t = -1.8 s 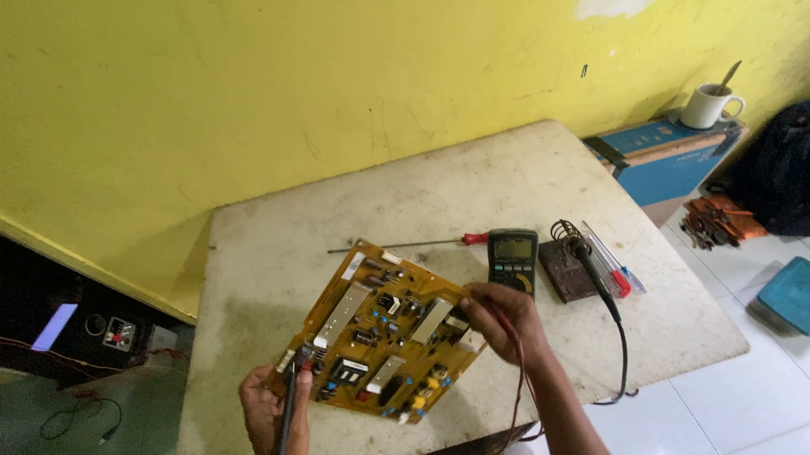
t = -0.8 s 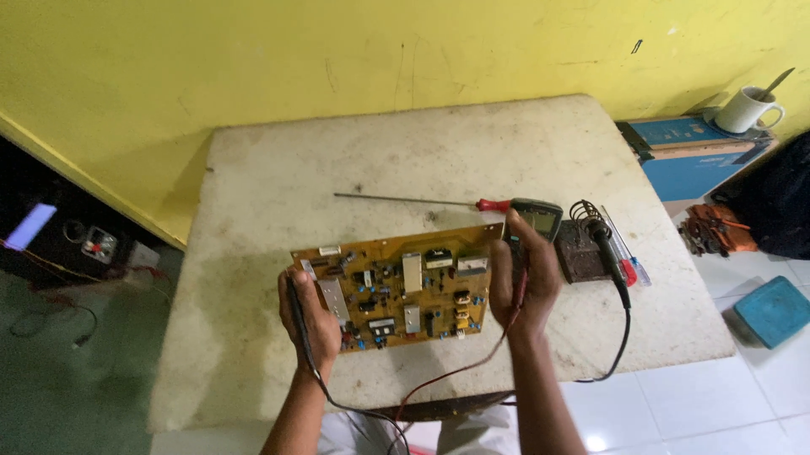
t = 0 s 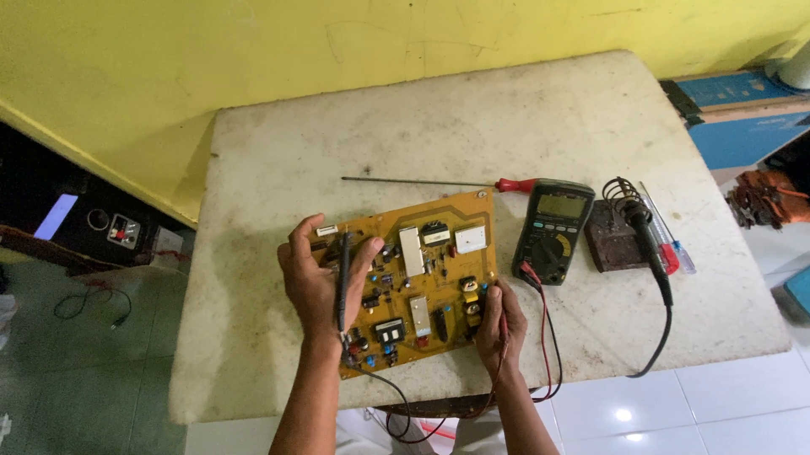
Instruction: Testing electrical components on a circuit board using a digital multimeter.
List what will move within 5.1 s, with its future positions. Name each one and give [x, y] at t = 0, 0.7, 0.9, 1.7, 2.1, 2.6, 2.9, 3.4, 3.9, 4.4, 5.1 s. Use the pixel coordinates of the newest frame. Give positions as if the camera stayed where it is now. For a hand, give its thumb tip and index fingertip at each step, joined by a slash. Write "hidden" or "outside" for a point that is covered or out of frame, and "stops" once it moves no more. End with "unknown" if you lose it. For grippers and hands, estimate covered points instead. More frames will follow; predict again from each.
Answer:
black multimeter probe: [343, 281] [403, 391] stops
left hand: [377, 243]/[317, 219] [372, 242]/[334, 216] [369, 245]/[332, 218] [375, 246]/[332, 220] [376, 249]/[331, 223] [334, 307]/[310, 277] [352, 340]/[336, 336] [353, 339]/[343, 342] [353, 339]/[338, 347] stops
right hand: [493, 291]/[486, 277] [492, 289]/[485, 274] [493, 291]/[486, 276] [490, 290]/[485, 275] [491, 291]/[484, 277] [487, 295]/[478, 292] [487, 295]/[480, 285] [485, 295]/[480, 286] [483, 297]/[479, 287] stops

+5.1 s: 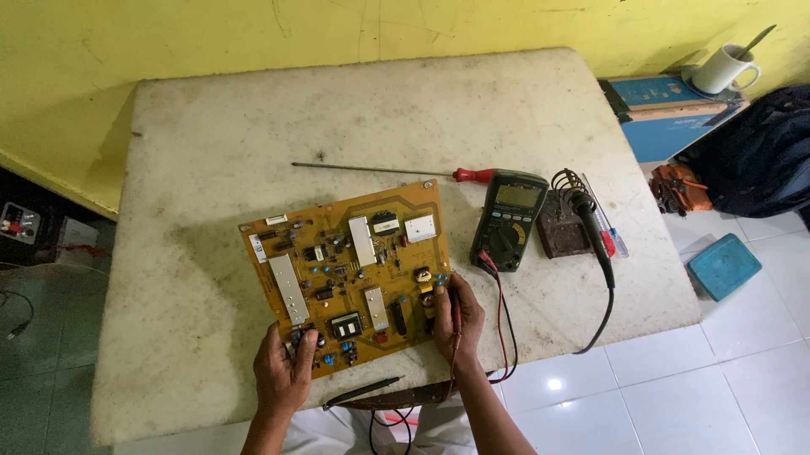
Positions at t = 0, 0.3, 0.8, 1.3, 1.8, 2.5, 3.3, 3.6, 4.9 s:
yellow and green circuit board: [352, 277] [352, 277] [353, 277] [354, 276] [361, 283] [366, 286] stops
red multimeter probe: [457, 316] [457, 316] [457, 315] [453, 306] [452, 313] [469, 399] [456, 407] [456, 406] [477, 392]
left hand: [311, 337]/[293, 349] [310, 337]/[292, 350] [310, 336]/[294, 348] [312, 332]/[284, 310] [311, 314]/[288, 303] [292, 345]/[277, 329] [296, 351]/[293, 340] [295, 352]/[293, 341] [347, 392]/[330, 370]
right hand: [441, 289]/[442, 275] [441, 289]/[441, 274] [441, 288]/[441, 274] [438, 287]/[435, 270] [435, 296]/[444, 275] [457, 367]/[449, 350] [455, 378]/[449, 378] [456, 377]/[447, 375] [454, 358]/[464, 367]

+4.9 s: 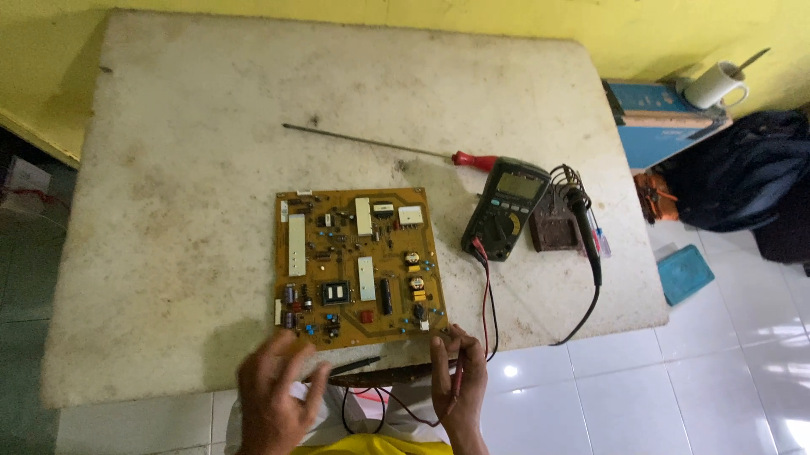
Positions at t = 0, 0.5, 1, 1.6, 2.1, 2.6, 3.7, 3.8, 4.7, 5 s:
yellow and green circuit board: [357, 263] [389, 237] [312, 332] [365, 279] [367, 280] [367, 279] [369, 282] [371, 283] [347, 278] [345, 277]
black multimeter probe: [348, 367] [291, 358] [159, 390] [228, 306] [255, 332] [260, 326] [260, 299] [266, 293] [257, 382] [248, 390]
red multimeter probe: [458, 377] [502, 346] [451, 380] [394, 418] [391, 406] [389, 408] [421, 427] [432, 421] [442, 331] [454, 351]
left hand: [327, 369]/[311, 346] [295, 371]/[296, 359] [243, 375]/[199, 391] [281, 301]/[252, 316] [272, 318]/[272, 310] [274, 319]/[270, 328] [285, 253]/[267, 269] [292, 243]/[277, 244] [265, 334]/[247, 342] [280, 371]/[249, 347]
right hand: [438, 342]/[447, 351] [486, 291]/[501, 320] outside [360, 379]/[369, 382] [375, 370]/[375, 377] [374, 371]/[374, 376] [399, 391]/[406, 400] [409, 386]/[414, 396] [415, 302]/[419, 301] [427, 323]/[434, 324]

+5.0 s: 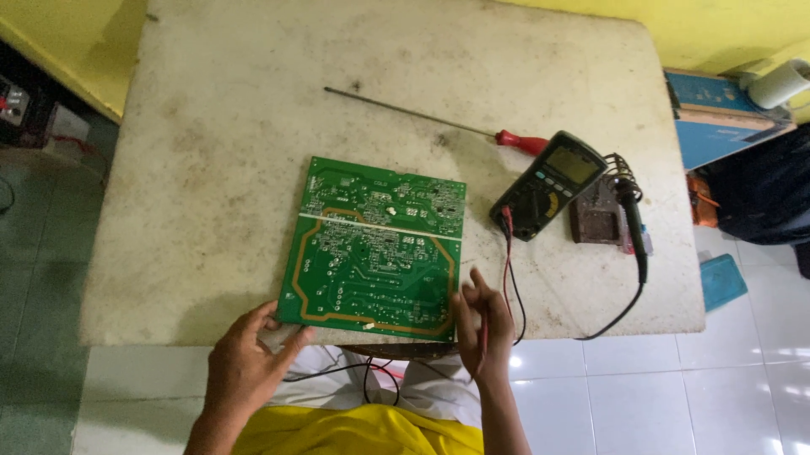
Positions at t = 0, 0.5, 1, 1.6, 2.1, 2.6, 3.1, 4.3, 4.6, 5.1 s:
black multimeter probe: [274, 348] [260, 360] [273, 328] [348, 293] [366, 296] stops
red multimeter probe: [483, 331] [489, 360] [492, 359] [434, 304] [441, 298] [444, 292] [450, 289] stops
left hand: [307, 333]/[278, 306] [261, 375]/[263, 346] [263, 330]/[279, 315] [365, 291]/[369, 272] [385, 294]/[391, 280] stops
right hand: [458, 301]/[464, 302] [461, 328]/[473, 339] [466, 326]/[463, 310] [422, 299]/[422, 287] [431, 295]/[431, 286] [432, 288]/[437, 278] [440, 282]/[444, 272] stops

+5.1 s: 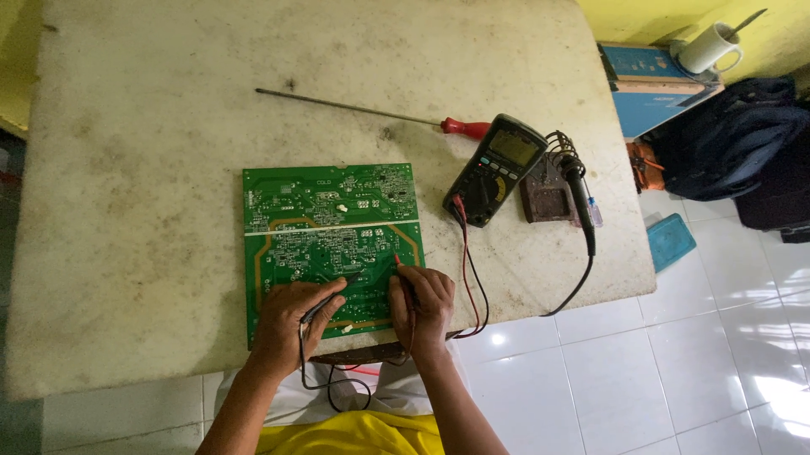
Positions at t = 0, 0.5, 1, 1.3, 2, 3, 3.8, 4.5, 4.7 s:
black multimeter probe: [324, 300] [322, 302] [293, 305] [298, 307] [300, 306] [299, 306] [292, 301] stops
red multimeter probe: [405, 283] [398, 301] [388, 300] stops
left hand: [342, 303]/[346, 284] [341, 299]/[349, 285] [309, 296]/[307, 289] [316, 298]/[314, 290] [320, 300]/[317, 291] [319, 298]/[316, 290] [307, 291]/[304, 287] stops
right hand: [394, 280]/[397, 271] [385, 295]/[386, 286] [378, 297]/[375, 288] stops

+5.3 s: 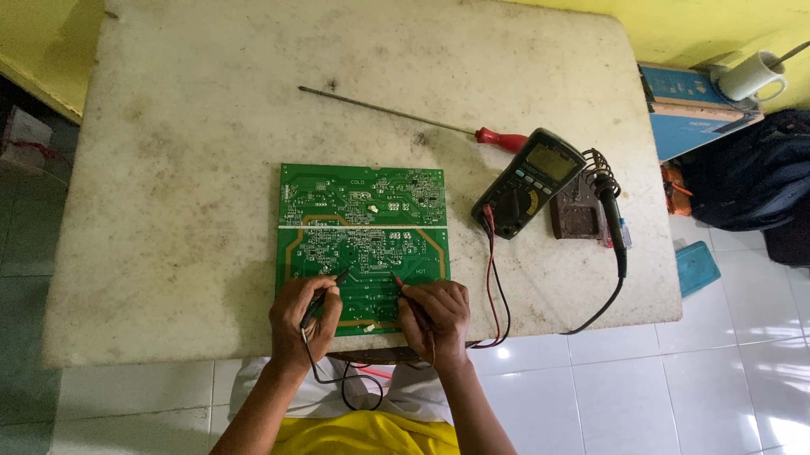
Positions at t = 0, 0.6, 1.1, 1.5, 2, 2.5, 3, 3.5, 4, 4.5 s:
black multimeter probe: [320, 298] [320, 299] [321, 298] [320, 299] [319, 295] [317, 295] [317, 295] [318, 296] [313, 292] [251, 287]
red multimeter probe: [413, 303] [412, 303] [413, 303] [412, 303] [412, 304] [410, 303] [411, 304] [408, 304] [437, 303] [449, 287]
left hand: [334, 288]/[333, 284] [333, 289]/[333, 282] [333, 288]/[333, 283] [334, 288]/[333, 284] [335, 286]/[332, 281] [334, 285]/[331, 279] [334, 285]/[331, 278] [332, 284]/[331, 281] [324, 286]/[325, 274] [263, 283]/[274, 267]
right hand: [403, 299]/[401, 290] [403, 298]/[400, 292] [402, 299]/[401, 292] [402, 299]/[400, 292] [402, 299]/[400, 291] [402, 300]/[401, 292] [401, 300]/[400, 292] [400, 301]/[399, 292] [429, 289]/[434, 266] [435, 298]/[434, 277]

